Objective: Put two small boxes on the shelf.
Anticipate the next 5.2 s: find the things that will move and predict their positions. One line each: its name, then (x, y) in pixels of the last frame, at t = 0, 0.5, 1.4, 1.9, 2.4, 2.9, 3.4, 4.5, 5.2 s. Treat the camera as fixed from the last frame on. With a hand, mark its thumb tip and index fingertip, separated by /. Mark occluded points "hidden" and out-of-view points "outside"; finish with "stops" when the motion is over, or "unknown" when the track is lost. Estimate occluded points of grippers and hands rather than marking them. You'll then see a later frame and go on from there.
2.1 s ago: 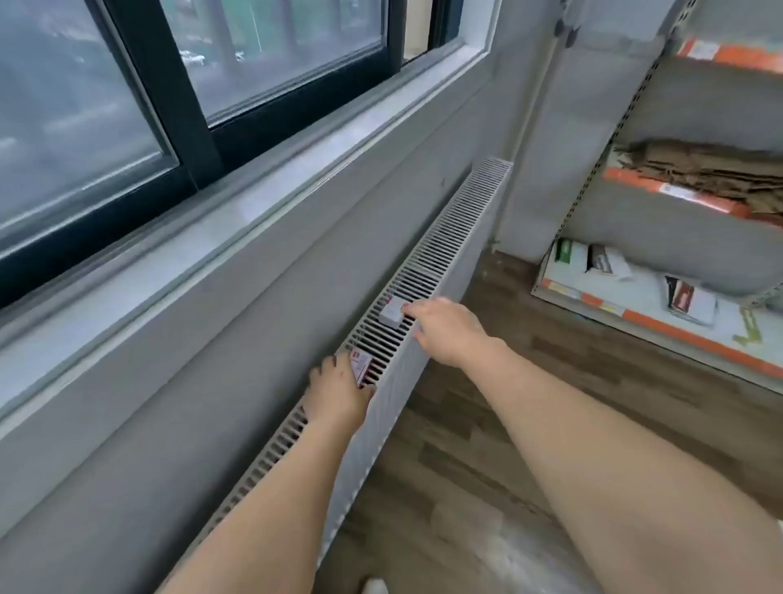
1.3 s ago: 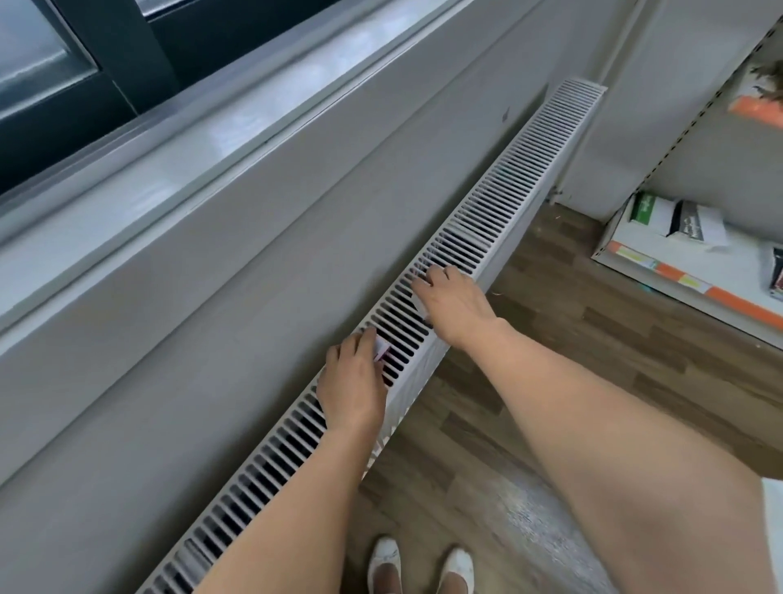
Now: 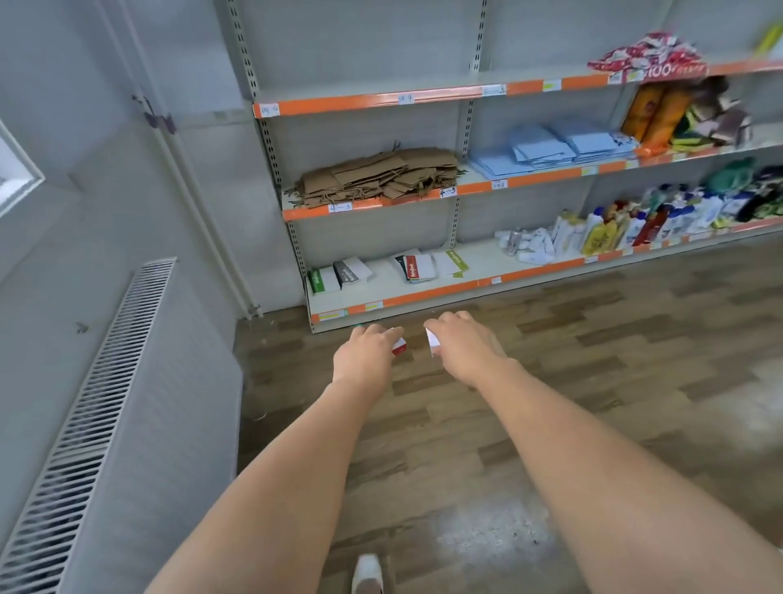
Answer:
flat red and white box: (398, 344) (390, 246) (411, 163) (406, 129) (381, 88) (367, 78) (347, 83) (332, 78) (323, 78)
small white box with orange-red patch: (433, 340) (421, 248) (432, 163) (424, 131) (400, 92) (387, 78) (369, 82) (349, 85) (345, 84)
left hand: (379, 350)/(398, 318) (377, 247)/(391, 228) (405, 166)/(409, 157) (402, 133)/(404, 123) (376, 92)/(380, 82) (361, 81)/(362, 70) (339, 87)/(343, 78) (329, 81)/(331, 80) (320, 81)/(320, 78)
right hand: (437, 342)/(429, 324) (422, 252)/(418, 237) (436, 166)/(431, 157) (426, 130)/(424, 124) (405, 91)/(400, 85) (389, 76)/(386, 71) (370, 82)/(366, 75) (353, 81)/(348, 82) (355, 76)/(350, 73)

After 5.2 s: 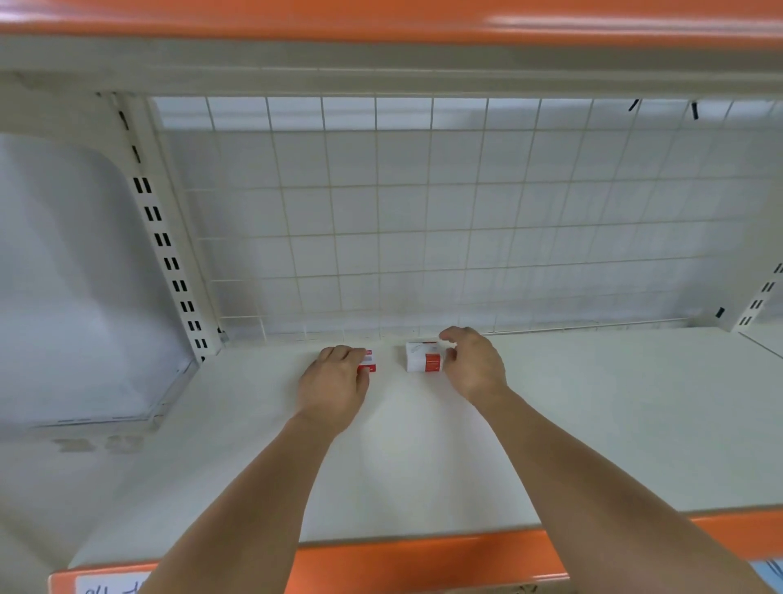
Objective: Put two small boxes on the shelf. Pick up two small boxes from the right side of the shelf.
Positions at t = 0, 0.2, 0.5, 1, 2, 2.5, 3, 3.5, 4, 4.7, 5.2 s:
flat red and white box: (367, 361) (367, 361) (353, 361) (330, 361) (342, 360) stops
small white box with orange-red patch: (425, 356) (425, 357) (415, 352) (405, 358) (416, 358) stops
left hand: (361, 360)/(364, 343) (363, 360)/(366, 343) (372, 352)/(375, 341) (373, 353)/(392, 336) (381, 346)/(380, 339) (476, 363)/(470, 344) outside outside outside outside outside
right hand: (454, 349)/(441, 331) (444, 345)/(445, 338) (418, 355)/(427, 337) (410, 356)/(406, 338) (428, 357)/(416, 344) (520, 360)/(527, 337) outside outside outside outside outside

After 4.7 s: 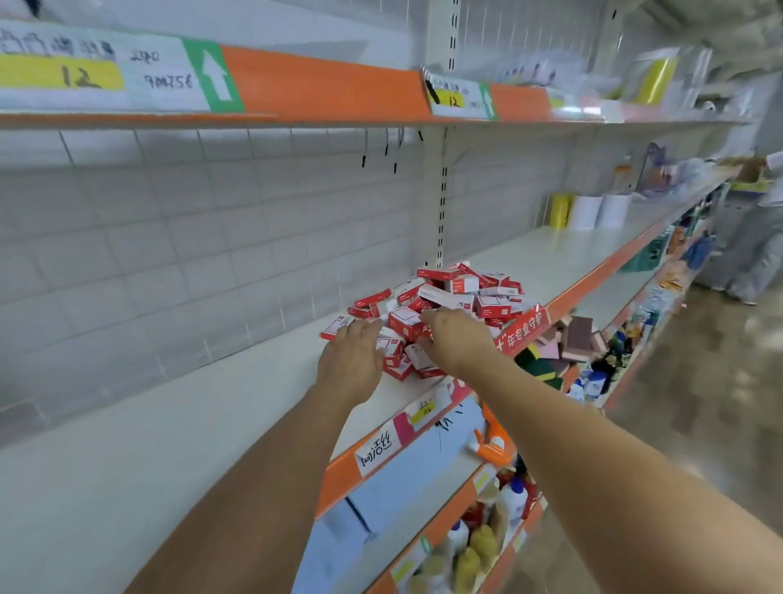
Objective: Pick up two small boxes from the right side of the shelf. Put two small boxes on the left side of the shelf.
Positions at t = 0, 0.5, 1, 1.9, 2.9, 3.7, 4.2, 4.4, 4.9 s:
slim white box: hidden hidden (374, 327) (156, 536) hidden hidden hidden hidden hidden
small red box with white label: (407, 322) (402, 315) (396, 306) (224, 453) hidden hidden hidden hidden hidden
left hand: (381, 343)/(377, 313) (373, 337)/(387, 319) (362, 336)/(359, 317) (153, 576)/(134, 531) unknown
right hand: (420, 330)/(423, 316) (395, 321)/(411, 305) (387, 314)/(404, 286) (252, 453)/(227, 422) unknown

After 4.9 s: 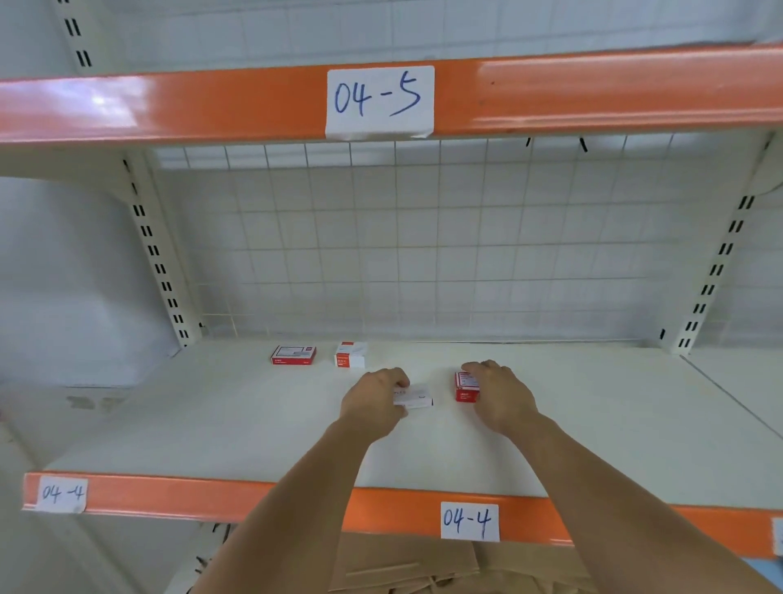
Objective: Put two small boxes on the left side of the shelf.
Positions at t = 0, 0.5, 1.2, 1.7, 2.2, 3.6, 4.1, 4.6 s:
slim white box: (412, 397) (408, 394) (414, 378) (423, 369) (423, 368) (406, 359) stops
small red box with white label: (467, 386) (477, 387) (490, 389) (465, 383) (466, 375) (472, 358) stops
left hand: (400, 405)/(403, 378) (390, 398)/(396, 373) (391, 384)/(415, 364) (426, 376)/(417, 349) (422, 368)/(420, 348) (441, 375)/(437, 352) (461, 387)/(459, 362) (662, 447)/(653, 414)
right hand: (481, 392)/(463, 361) (423, 391)/(414, 377) (426, 374)/(428, 372) (453, 375)/(463, 357) (451, 377)/(468, 358) (479, 358)/(492, 348) (506, 376)/(523, 362) (745, 458)/(768, 446)

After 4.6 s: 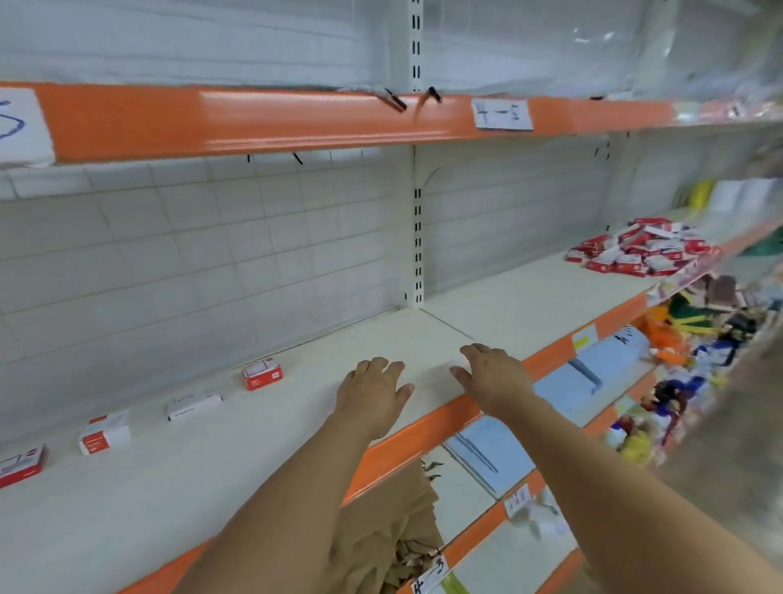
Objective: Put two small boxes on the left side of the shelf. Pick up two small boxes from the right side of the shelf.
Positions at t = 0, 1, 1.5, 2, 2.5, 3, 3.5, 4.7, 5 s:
small red box with white label: hidden (599, 265) (599, 265) (599, 265) (604, 269) (589, 274) (558, 293) (444, 468) (354, 456)
small red box with white label: hidden hidden (631, 260) (631, 260) (623, 261) (605, 262) (580, 278) (463, 409) (383, 403)
left hand: (410, 379)/(402, 357) (628, 311)/(614, 299) (626, 281)/(614, 272) (611, 271)/(613, 251) (603, 270)/(607, 253) (598, 272)/(588, 261) (569, 291)/(554, 279) (469, 461)/(432, 437) (377, 455)/(352, 440)
right hand: (452, 363)/(462, 349) (661, 309)/(666, 304) (667, 274)/(671, 269) (641, 260)/(635, 250) (621, 259)/(622, 251) (612, 265)/(600, 250) (589, 279)/(571, 268) (471, 410)/(438, 391) (390, 403)/(361, 387)

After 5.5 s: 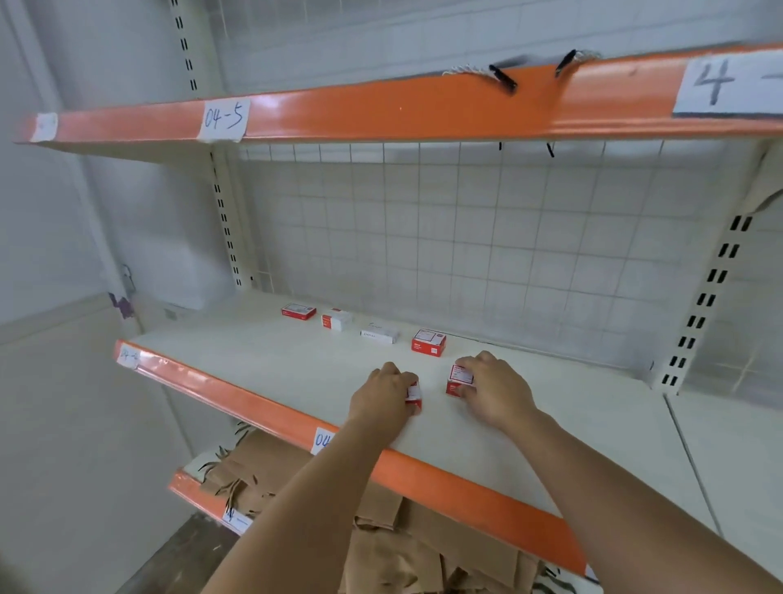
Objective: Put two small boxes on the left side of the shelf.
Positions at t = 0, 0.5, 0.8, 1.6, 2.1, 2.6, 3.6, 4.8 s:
small red box with white label: (414, 396) (432, 379) (427, 378) (427, 378) (427, 378) (419, 375) (426, 358) (448, 348)
small red box with white label: (460, 381) (460, 372) (460, 371) (456, 346) (447, 341) stops
left hand: (417, 399)/(416, 375) (434, 381)/(440, 354) (419, 341)/(423, 338) (426, 335)/(426, 345) (423, 331)/(429, 332) (399, 350)/(415, 346) (386, 393)/(400, 377) (453, 359)/(460, 348)
right hand: (459, 384)/(455, 359) (464, 376)/(468, 365) (474, 375)/(477, 361) (459, 370)/(458, 339) (447, 348)/(449, 338) (424, 377)/(423, 369) (451, 372)/(455, 336) (470, 380)/(489, 350)

